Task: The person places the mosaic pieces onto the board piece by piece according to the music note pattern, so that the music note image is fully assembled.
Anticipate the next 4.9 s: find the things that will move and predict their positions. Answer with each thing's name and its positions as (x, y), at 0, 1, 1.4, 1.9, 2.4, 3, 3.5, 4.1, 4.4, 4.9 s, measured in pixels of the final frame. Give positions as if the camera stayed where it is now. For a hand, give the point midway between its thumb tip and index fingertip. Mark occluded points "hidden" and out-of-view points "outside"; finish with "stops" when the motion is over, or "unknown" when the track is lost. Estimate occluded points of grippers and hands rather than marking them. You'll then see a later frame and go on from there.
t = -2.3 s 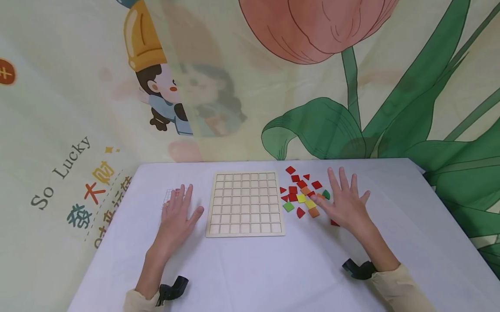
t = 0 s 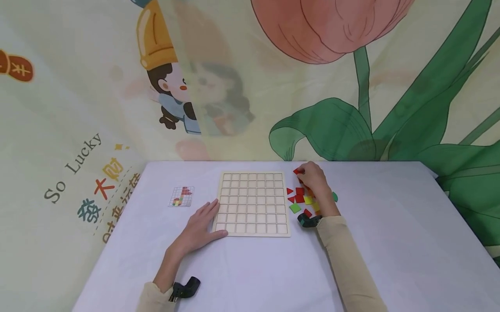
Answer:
red square tile: (297, 171) (298, 169) (298, 169) (269, 171) (253, 175) stops
right hand: (297, 173) (295, 173) (294, 172) (265, 172) (250, 176) (248, 178) (245, 177) (317, 167) (325, 170) (309, 183)

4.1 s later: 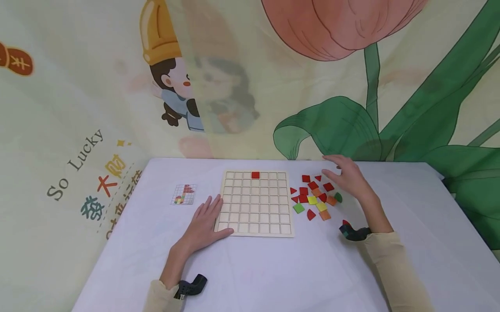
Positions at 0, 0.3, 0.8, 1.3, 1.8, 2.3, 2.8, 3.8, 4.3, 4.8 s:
red square tile: (313, 185) (313, 185) (313, 185) (314, 184) (316, 184) (317, 181) (300, 177) (255, 183) stops
right hand: (322, 166) (330, 170) (313, 183) (317, 188) (318, 189) (317, 186) (298, 181) (252, 184) (254, 177) (315, 173)

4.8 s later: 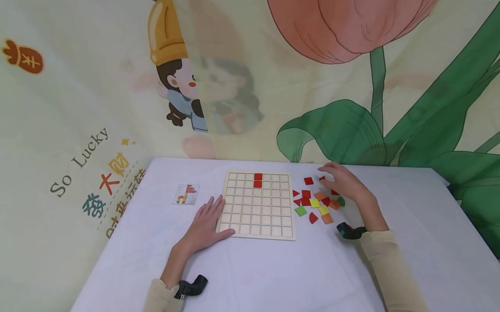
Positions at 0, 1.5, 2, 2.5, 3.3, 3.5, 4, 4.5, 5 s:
red triangle tile: (322, 179) (324, 181) (321, 174) (279, 177) (266, 178) stops
right hand: (318, 176) (323, 185) (317, 179) (275, 180) (262, 177) (262, 177) (262, 178) (262, 178) (263, 170)

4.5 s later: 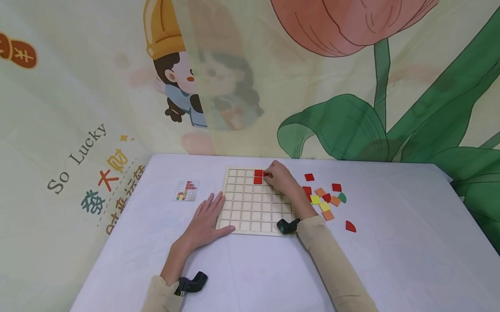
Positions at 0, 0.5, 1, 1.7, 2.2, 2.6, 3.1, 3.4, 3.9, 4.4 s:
red square tile: (308, 190) (308, 190) (308, 190) (308, 190) (307, 189) (304, 180) (259, 180) (258, 185) (257, 189) (257, 191)
right hand: (262, 175) (264, 167) (323, 174) (316, 184) (308, 195) (301, 186) (256, 185) (256, 189) (256, 191) (253, 193)

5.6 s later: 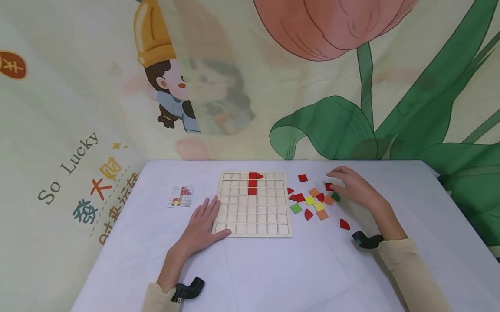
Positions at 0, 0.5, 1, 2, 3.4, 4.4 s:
red quarter-circle tile: (320, 197) (320, 197) (321, 197) (319, 199) (250, 229) (250, 230)
right hand: (328, 182) (320, 192) (319, 202) (315, 205) (247, 234) (248, 233)

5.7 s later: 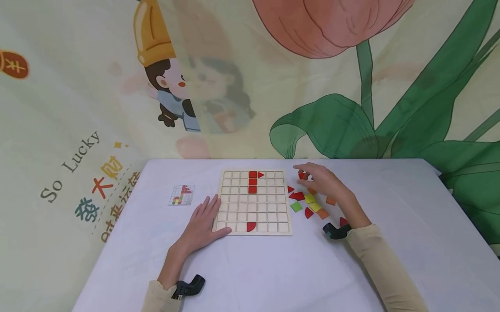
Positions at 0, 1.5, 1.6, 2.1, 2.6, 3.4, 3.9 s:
red quarter-circle tile: (309, 212) (308, 213) (308, 214) (305, 210) (263, 202) (232, 207) (232, 208)
right hand: (295, 176) (307, 218) (307, 218) (304, 214) (263, 205) (232, 212) (236, 215)

